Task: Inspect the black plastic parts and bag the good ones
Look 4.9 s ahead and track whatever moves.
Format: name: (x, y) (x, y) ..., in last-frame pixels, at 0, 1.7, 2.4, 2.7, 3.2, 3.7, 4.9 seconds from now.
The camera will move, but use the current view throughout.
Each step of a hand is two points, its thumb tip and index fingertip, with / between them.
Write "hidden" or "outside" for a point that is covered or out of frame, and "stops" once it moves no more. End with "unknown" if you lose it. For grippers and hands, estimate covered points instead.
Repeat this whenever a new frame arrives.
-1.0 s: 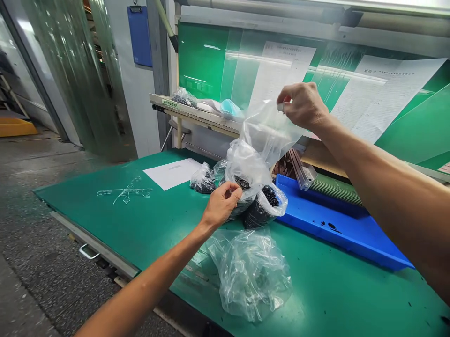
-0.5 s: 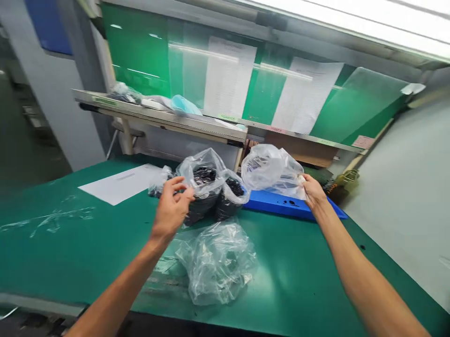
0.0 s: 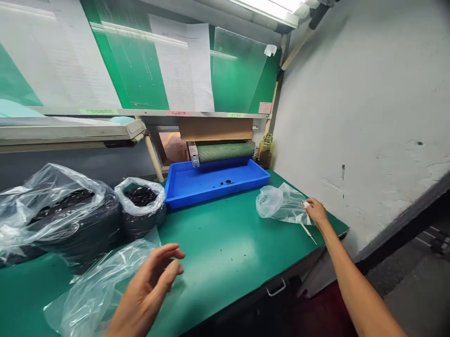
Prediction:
small clear plastic bag: (283, 203) (299, 202) stops
pile of small black plastic parts: (225, 183) (236, 187) (237, 173) (255, 192) (253, 213) (246, 211) (246, 211)
left hand: (180, 264)/(180, 251) (241, 183)/(241, 187) (241, 164)/(241, 165) (254, 183)/(256, 183) (252, 203)/(258, 202) unknown
right hand: (305, 197)/(305, 198) (298, 189)/(291, 179) (272, 185)/(269, 187) (258, 204)/(254, 207) (248, 176)/(246, 177) (229, 190)/(227, 189) (250, 182)/(247, 185)

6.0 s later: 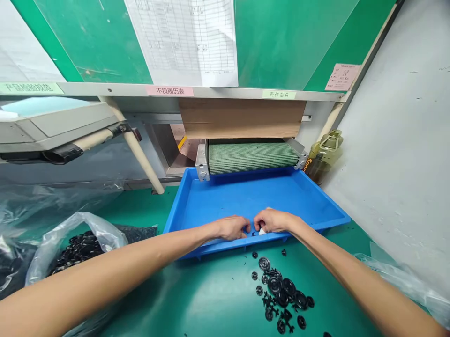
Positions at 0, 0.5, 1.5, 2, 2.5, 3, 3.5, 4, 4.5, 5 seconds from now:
pile of small black plastic parts: (282, 296) (282, 296) (282, 296) (292, 315) outside (297, 307) (305, 329) outside outside outside
left hand: (245, 239)/(249, 237) (267, 237)/(273, 237) (258, 290)/(266, 286) (273, 336)/(285, 319) outside (291, 275)/(284, 254) (309, 294)/(307, 283) outside outside (287, 298)/(288, 278)
right hand: (262, 236)/(257, 235) (294, 229)/(303, 228) outside/(326, 311) outside outside outside outside outside outside outside

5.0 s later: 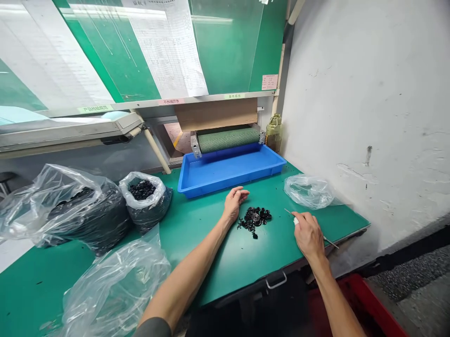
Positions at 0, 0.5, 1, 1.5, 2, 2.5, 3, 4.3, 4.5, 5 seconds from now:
thin metal file: (311, 227) (306, 229) (304, 217) stops
handful of black plastic discs: hidden hidden (242, 208) (244, 218) (248, 224) (239, 219) (237, 219) (233, 222) (233, 221) (241, 226)
left hand: (242, 188)/(246, 187) (251, 215)/(252, 211) (250, 207)/(250, 207) (244, 214)/(245, 213) (250, 217)/(249, 228) (240, 213)/(241, 215) (233, 208)/(241, 211) (234, 213)/(237, 211) (230, 209)/(234, 213) (245, 216)/(245, 223)
right hand: (299, 222)/(291, 212) (291, 222)/(282, 214) (288, 214)/(279, 210) (273, 211)/(264, 206) (256, 226)/(248, 222) (268, 213)/(262, 213) (265, 208)/(262, 209) (261, 216)/(255, 215) (260, 217)/(258, 218) (253, 224)/(244, 222)

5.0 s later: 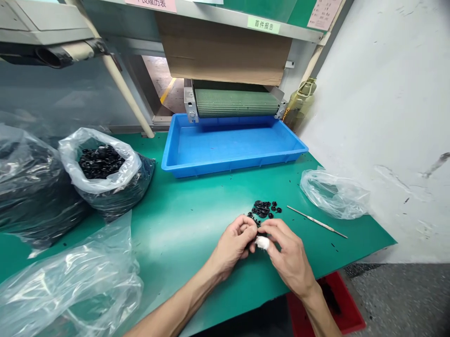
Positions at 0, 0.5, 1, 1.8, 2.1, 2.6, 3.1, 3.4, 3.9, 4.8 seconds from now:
handful of black plastic discs: (252, 236) (251, 234) (236, 223) (233, 220) (240, 227) (246, 230) (237, 222) (231, 220) (241, 224) (239, 217)
left hand: (259, 224)/(255, 230) (256, 227)/(257, 227) (233, 207)/(239, 213) (225, 205)/(235, 206) (243, 208)/(245, 214) (258, 224)/(256, 232) (241, 212)/(239, 212) (233, 203)/(235, 207) (252, 212)/(251, 207) (253, 205)/(251, 206)
right hand: (269, 237)/(255, 232) (266, 228)/(257, 230) (270, 210)/(264, 212) (267, 207)/(262, 203) (266, 216)/(255, 208) (260, 224)/(254, 226) (263, 199)/(257, 195) (266, 200)/(256, 193) (262, 200)/(257, 198) (270, 213)/(263, 202)

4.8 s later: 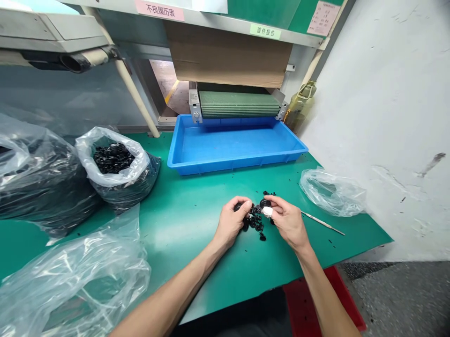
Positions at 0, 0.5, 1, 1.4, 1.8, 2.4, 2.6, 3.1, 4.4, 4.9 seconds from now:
handful of black plastic discs: (240, 212) (246, 211) (243, 214) (240, 210) (242, 213) (240, 213) (246, 221) (240, 224) outside hidden
left hand: (253, 201)/(251, 203) (259, 206)/(259, 212) (249, 202)/(249, 206) (240, 197)/(245, 199) (241, 200)/(243, 201) (236, 192)/(241, 199) (246, 198)/(248, 208) (242, 213)/(242, 216) outside unknown
right hand: (269, 209)/(262, 199) (264, 209)/(258, 201) (267, 202)/(258, 201) (251, 221)/(241, 215) (256, 215)/(249, 208) (255, 215)/(252, 211) (262, 219)/(251, 211) (252, 223)/(244, 217) unknown

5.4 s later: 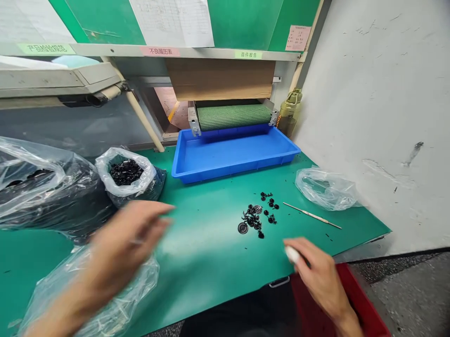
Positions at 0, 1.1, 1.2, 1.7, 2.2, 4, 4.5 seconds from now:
few black plastic discs: (243, 227) (249, 213) (250, 215) (245, 237) (229, 228) (241, 238) outside
left hand: (197, 225)/(198, 214) (253, 213)/(254, 220) (253, 215)/(253, 225) (249, 228)/(244, 242) (232, 218)/(233, 229) (240, 239)/(241, 242) outside
right hand: (293, 251)/(281, 244) (262, 211)/(255, 204) (260, 215)/(254, 211) (259, 231)/(249, 234) (256, 224)/(247, 226) (245, 244)/(246, 238) (258, 239)/(253, 234)

